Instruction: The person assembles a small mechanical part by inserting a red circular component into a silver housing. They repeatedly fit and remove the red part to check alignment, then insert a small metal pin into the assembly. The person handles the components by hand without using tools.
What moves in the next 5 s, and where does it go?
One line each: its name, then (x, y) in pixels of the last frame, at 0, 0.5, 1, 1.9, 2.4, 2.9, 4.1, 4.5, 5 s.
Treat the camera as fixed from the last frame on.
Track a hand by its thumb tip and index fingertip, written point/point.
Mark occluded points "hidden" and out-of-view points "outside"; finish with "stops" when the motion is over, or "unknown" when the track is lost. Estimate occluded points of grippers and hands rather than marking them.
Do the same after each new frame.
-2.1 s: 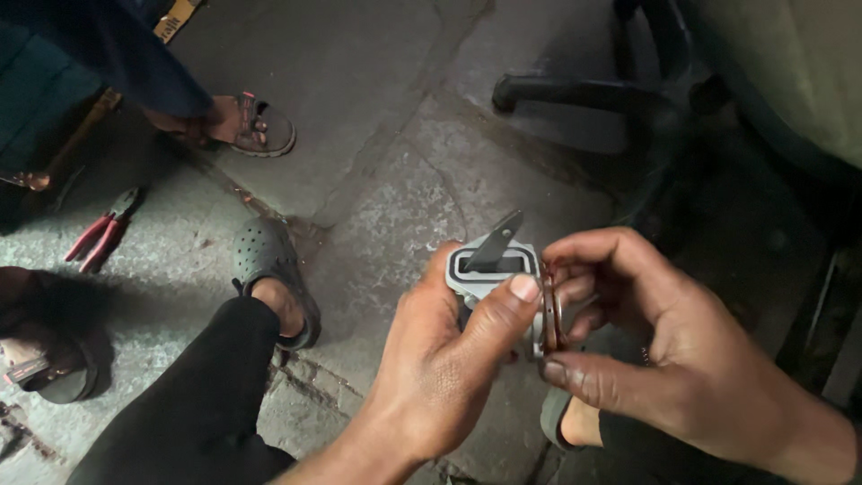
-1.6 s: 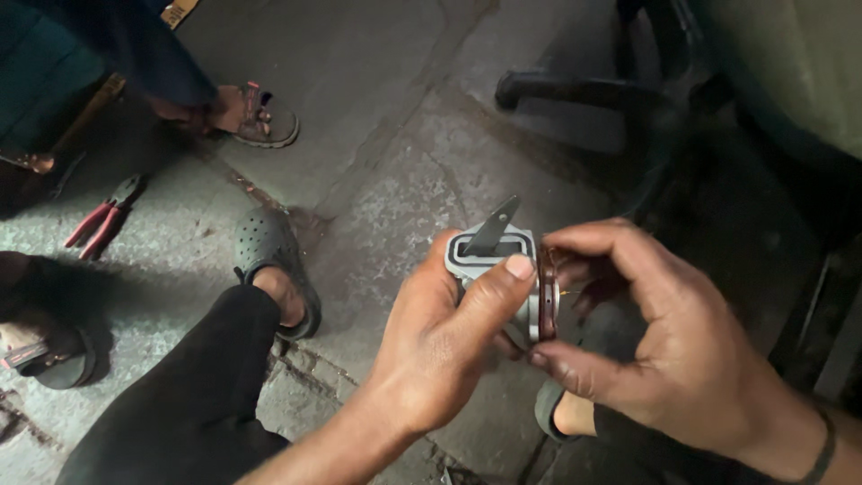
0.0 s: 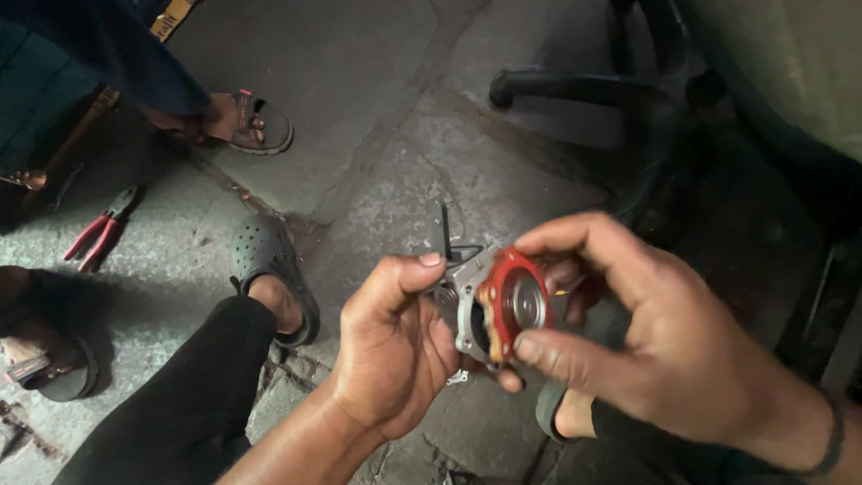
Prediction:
silver pump housing with black lever: (469, 294) (464, 276) (456, 272) (459, 277) (457, 272) (458, 267) (454, 261) (452, 254) (448, 250)
red circular diaphragm with metal stem: (517, 303) (508, 310) (501, 302) (511, 296) (507, 290) (517, 291) (511, 291) (510, 286) (507, 278)
left hand: (424, 260)/(511, 276) (445, 267)/(496, 275) (470, 278)/(514, 291) (483, 317)/(505, 254) (499, 335)/(505, 258) (482, 286)/(491, 248) (469, 262)/(499, 242) (462, 259)/(491, 242) (461, 259)/(470, 234)
right hand: (529, 350)/(518, 264) (526, 350)/(519, 265) (523, 346)/(507, 306) (505, 370)/(509, 248) (504, 365)/(509, 243) (514, 356)/(514, 235) (518, 376)/(525, 222) (501, 353)/(509, 233) (511, 339)/(510, 240)

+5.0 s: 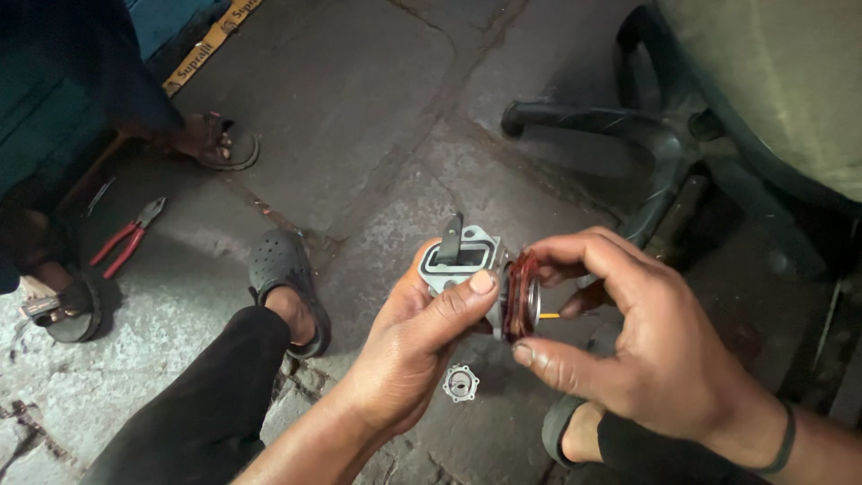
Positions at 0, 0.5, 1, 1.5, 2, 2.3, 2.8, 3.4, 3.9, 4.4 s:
silver pump housing with black lever: (466, 269) (484, 277) (480, 286) (483, 285) (474, 276) (475, 274) (477, 290) (451, 296) (445, 296) (442, 285)
red circular diaphragm with metal stem: (523, 298) (541, 292) (539, 298) (539, 294) (539, 295) (532, 305) (582, 278) (582, 285) (600, 307) (599, 314)
left hand: (479, 278)/(487, 255) (460, 269)/(481, 256) (445, 269)/(505, 274) (449, 286)/(491, 261) (448, 284)/(486, 251) (445, 271)/(483, 262) (418, 263)/(465, 247) (378, 233)/(472, 246) (384, 244)/(440, 242) (388, 236)/(441, 236)
right hand: (526, 356)/(525, 262) (569, 323)/(537, 261) (568, 338)/(549, 262) (581, 284)/(542, 280) (577, 288)/(564, 275) (572, 298)/(557, 269) (612, 267)/(572, 241) (617, 271)/(585, 248) (623, 280)/(580, 264) (616, 267)/(578, 278)

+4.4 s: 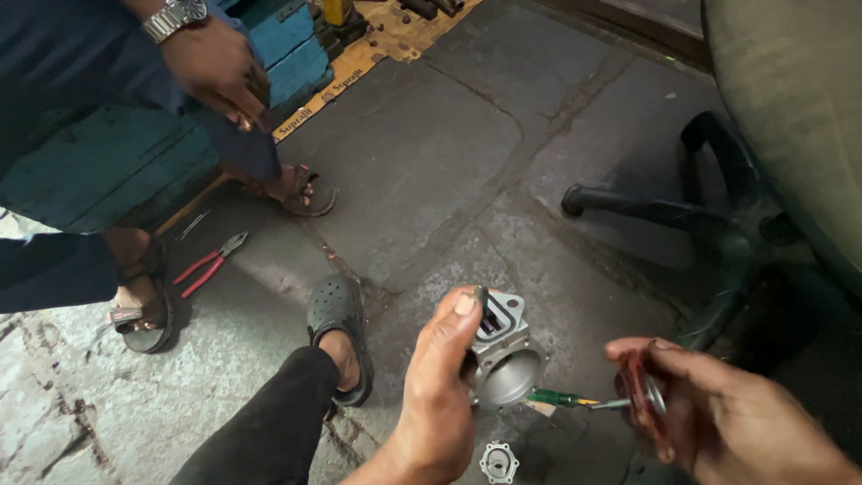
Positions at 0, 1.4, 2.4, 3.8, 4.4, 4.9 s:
silver pump housing with black lever: (502, 350) (530, 284) (478, 277) (488, 325) (492, 308) (491, 306)
red circular diaphragm with metal stem: (644, 401) (605, 304) (626, 283) (583, 315) (541, 317) (526, 320)
left hand: (459, 298)/(503, 304) (552, 295)/(531, 269) (436, 229)/(473, 245) (446, 261)/(488, 278) (464, 273)/(484, 272) (472, 275)/(489, 272)
right hand: (664, 355)/(623, 360) (630, 283)/(609, 280) (659, 246)/(597, 249) (601, 359)/(571, 261) (542, 370)/(526, 271) (530, 374)/(521, 262)

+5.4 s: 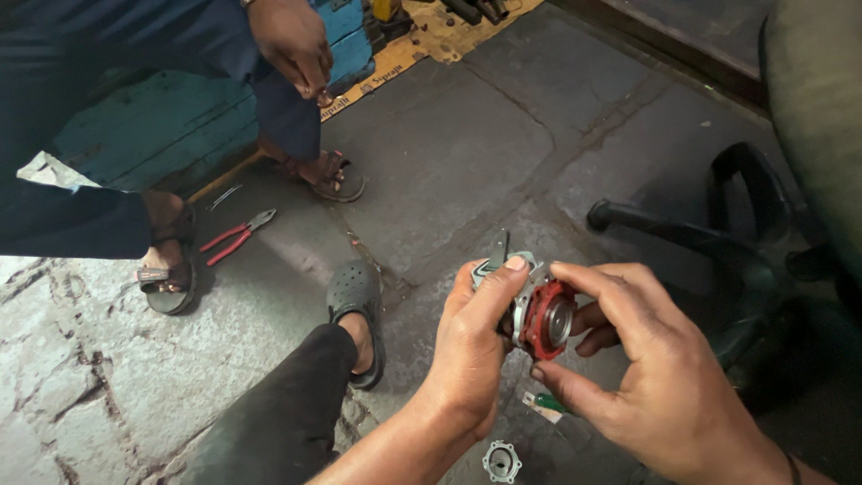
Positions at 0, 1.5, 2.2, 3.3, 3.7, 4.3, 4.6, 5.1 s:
silver pump housing with black lever: (521, 299) (520, 275) (519, 277) (519, 283) (521, 284) (526, 283) (538, 276) (545, 260)
red circular diaphragm with metal stem: (551, 319) (545, 322) (540, 329) (542, 334) (551, 334) (565, 320) (580, 312) (582, 280)
left hand: (510, 263)/(520, 269) (483, 301)/(544, 267) (480, 295)/(553, 269) (483, 301)/(553, 277) (489, 304)/(530, 273) (504, 313)/(530, 258) (531, 307)/(542, 258) (599, 306)/(552, 248)
right hand: (545, 372)/(558, 267) (556, 385)/(570, 282) (611, 330)/(588, 295) (608, 328)/(601, 295) (545, 403)/(584, 273) (538, 369)/(580, 270) (558, 355)/(589, 265) (565, 342)/(599, 249)

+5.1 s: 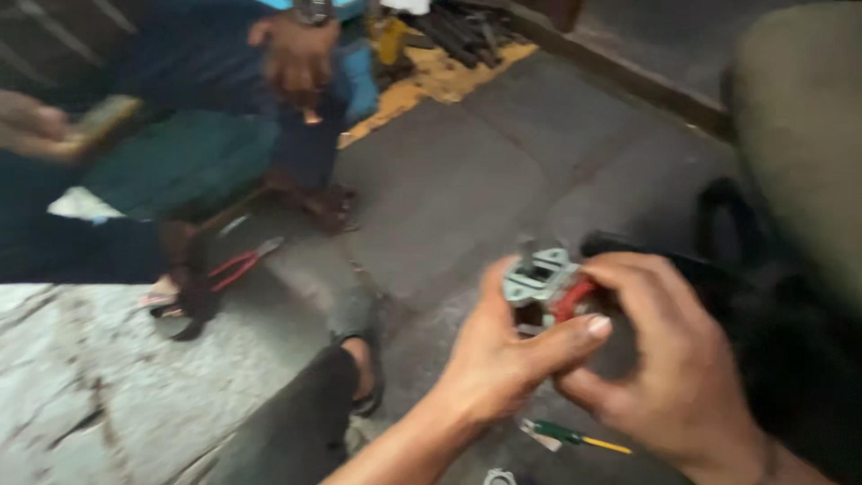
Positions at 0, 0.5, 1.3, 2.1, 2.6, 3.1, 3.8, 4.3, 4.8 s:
red circular diaphragm with metal stem: (576, 302) (571, 322) (561, 324) (561, 327) (579, 326) stops
left hand: (592, 326)/(547, 272) (573, 329)/(545, 268) (567, 323)/(543, 274) (534, 319)/(532, 270) (549, 313)/(546, 260) (556, 334)/(535, 257) (564, 344)/(530, 255) stops
right hand: (562, 360)/(591, 272) (548, 361)/(579, 272) (544, 377)/(577, 271) (600, 305)/(573, 303) (618, 300)/(594, 301) (627, 294)/(591, 297) (604, 320)/(593, 303) stops

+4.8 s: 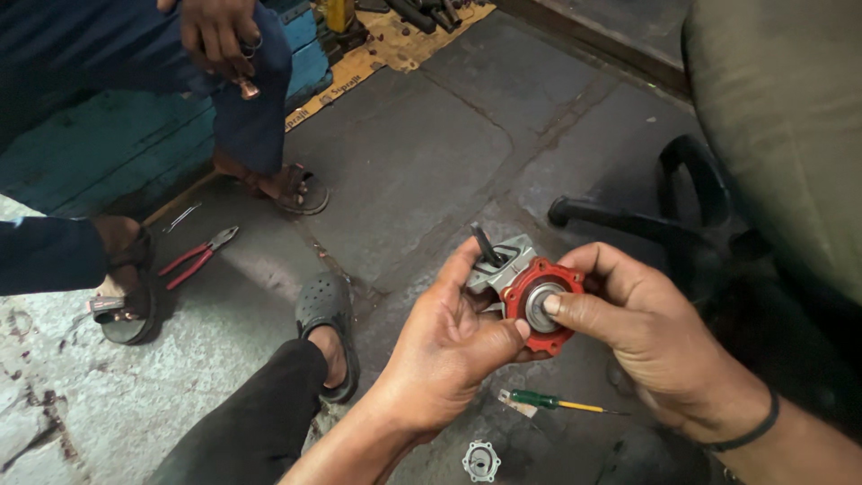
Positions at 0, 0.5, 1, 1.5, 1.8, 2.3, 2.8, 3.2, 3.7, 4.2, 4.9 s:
silver pump housing with black lever: (505, 268) (502, 267) (502, 267) (505, 269) (496, 269) (495, 270) (496, 268) (496, 269) (489, 276) (495, 290) (500, 303)
red circular diaphragm with metal stem: (544, 307) (541, 306) (541, 307) (543, 308) (536, 308) (535, 306) (535, 306) (535, 307) (525, 300) (524, 328) (527, 347)
left hand: (521, 325)/(489, 237) (517, 325)/(480, 235) (516, 328)/(489, 234) (518, 328)/(486, 234) (513, 327)/(493, 238) (513, 327)/(489, 237) (512, 328)/(485, 235) (512, 330)/(474, 231) (531, 326)/(470, 211) (523, 348)/(509, 234) (514, 362)/(514, 243)
right hand: (558, 299)/(552, 278) (559, 298)/(549, 274) (562, 298)/(553, 276) (558, 297)/(551, 278) (558, 296)/(548, 275) (561, 296)/(548, 276) (553, 297)/(547, 276) (555, 296)/(548, 276) (546, 310)/(544, 279) (542, 344)/(528, 263) (534, 357)/(533, 284)

